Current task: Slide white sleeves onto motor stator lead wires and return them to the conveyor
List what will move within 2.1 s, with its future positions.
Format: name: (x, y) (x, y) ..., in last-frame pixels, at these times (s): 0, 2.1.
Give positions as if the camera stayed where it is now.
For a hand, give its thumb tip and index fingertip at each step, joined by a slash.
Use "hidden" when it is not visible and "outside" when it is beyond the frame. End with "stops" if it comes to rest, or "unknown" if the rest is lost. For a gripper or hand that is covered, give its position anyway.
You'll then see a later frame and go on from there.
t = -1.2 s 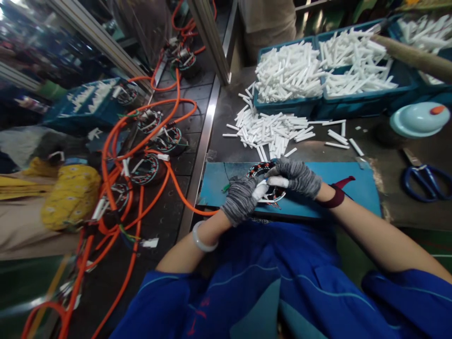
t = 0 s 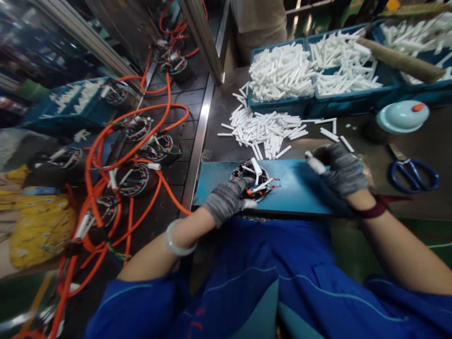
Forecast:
left hand: (254, 201)/(255, 183) (252, 203)/(261, 190)

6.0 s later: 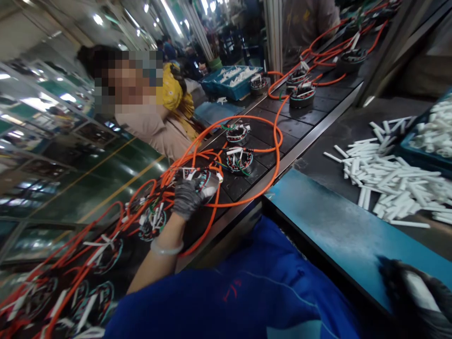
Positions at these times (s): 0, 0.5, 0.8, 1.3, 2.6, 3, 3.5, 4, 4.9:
motor stator with orange cable: (203, 184) (325, 205) (322, 207) (317, 207) (329, 210) (326, 212) (326, 210) (331, 213) (327, 203)
left hand: (215, 182)/(204, 179) (345, 210)/(336, 207) (285, 220)/(289, 202) (256, 175)/(255, 168) (321, 202)/(319, 201) (317, 202)/(312, 202) (319, 204)/(308, 205) (323, 216)/(326, 194) (305, 218)/(321, 193)

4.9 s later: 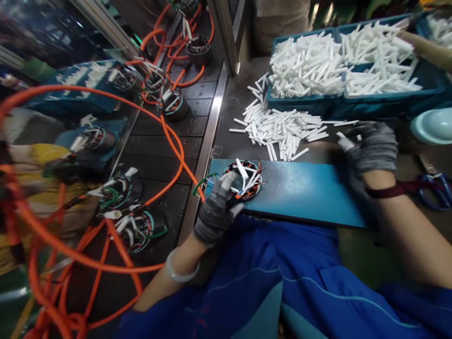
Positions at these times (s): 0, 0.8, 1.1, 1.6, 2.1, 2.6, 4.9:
white sleeve: hidden (254, 187) (256, 200) (257, 202) (263, 202) (263, 189) hidden
white sleeve: (348, 143) (348, 143) (348, 143) (348, 143) (348, 143) (288, 175) hidden
left hand: (243, 199)/(237, 173) (249, 203)/(242, 194) (253, 207)/(250, 197) (250, 205)/(248, 201) (242, 210)/(245, 200) (237, 195)/(242, 188) unknown
right hand: (334, 140)/(343, 136) (262, 188)/(254, 185) (261, 197)/(266, 206) (261, 202)/(259, 203) (311, 157)/(308, 154) (291, 175)/(286, 166) (299, 186)/(298, 183)

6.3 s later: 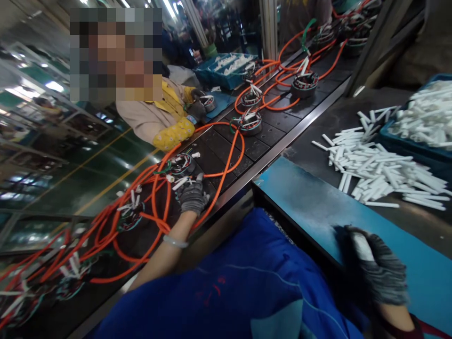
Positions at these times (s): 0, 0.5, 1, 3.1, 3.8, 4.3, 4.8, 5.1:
motor stator with orange cable: (192, 189) (200, 174) (300, 188) (317, 184) (313, 185) (314, 192) (312, 194) (309, 193)
white sleeve: outside outside outside outside outside outside (407, 230) (351, 229)
left hand: (208, 194)/(200, 174) (201, 156)/(201, 149) (318, 175)/(320, 172) (316, 178)/(308, 186) (291, 187)/(314, 178) (319, 211)/(344, 173) (317, 190)/(321, 188) (303, 205)/(311, 185)
right hand: (351, 234)/(346, 231) (348, 234)/(342, 228) (351, 233)/(343, 228) (322, 182)/(314, 181) (306, 207)/(308, 189) (375, 199)/(366, 185) outside (341, 228)/(341, 222)

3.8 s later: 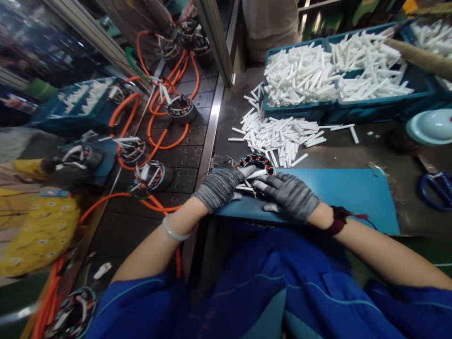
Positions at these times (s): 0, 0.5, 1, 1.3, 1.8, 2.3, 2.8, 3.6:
motor stator with orange cable: (254, 176) (261, 184) (260, 188) (258, 188) (255, 188) (254, 187) (258, 185) (259, 185)
white sleeve: (354, 135) (354, 135) (321, 172) (296, 201) (267, 207) (267, 209) (269, 205) (274, 203)
white sleeve: (340, 128) (340, 128) (340, 128) (340, 128) (340, 128) (340, 128) (340, 128) (316, 166)
left hand: (240, 192)/(250, 171) (270, 202)/(265, 156) (256, 189)/(259, 179) (256, 208)/(250, 185) (257, 208)/(257, 195) (256, 211)/(259, 197) (253, 199)/(254, 195) (260, 198)/(262, 196)
right hand: (261, 202)/(252, 185) (294, 162)/(283, 155) (339, 146)/(346, 143) (291, 204)/(288, 197) (274, 208)/(267, 205) (268, 200)/(264, 226) (274, 194)/(267, 193) (319, 171)/(314, 160)

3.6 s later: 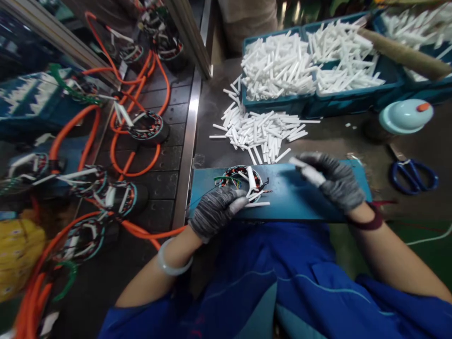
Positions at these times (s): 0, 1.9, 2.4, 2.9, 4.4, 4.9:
motor stator with orange cable: (242, 186) (187, 235) outside outside stops
motor stator with orange cable: (121, 199) (121, 199) (121, 199) (79, 248) (239, 192) (240, 195)
left hand: (245, 200)/(248, 197) (211, 238)/(204, 216) (100, 322)/outside (146, 217)/(113, 221) unknown
right hand: (302, 167)/(297, 156) (297, 192)/(294, 181) (296, 193)/(292, 182) (296, 193)/(293, 184) (259, 179)/(252, 169) (244, 187)/(260, 191)

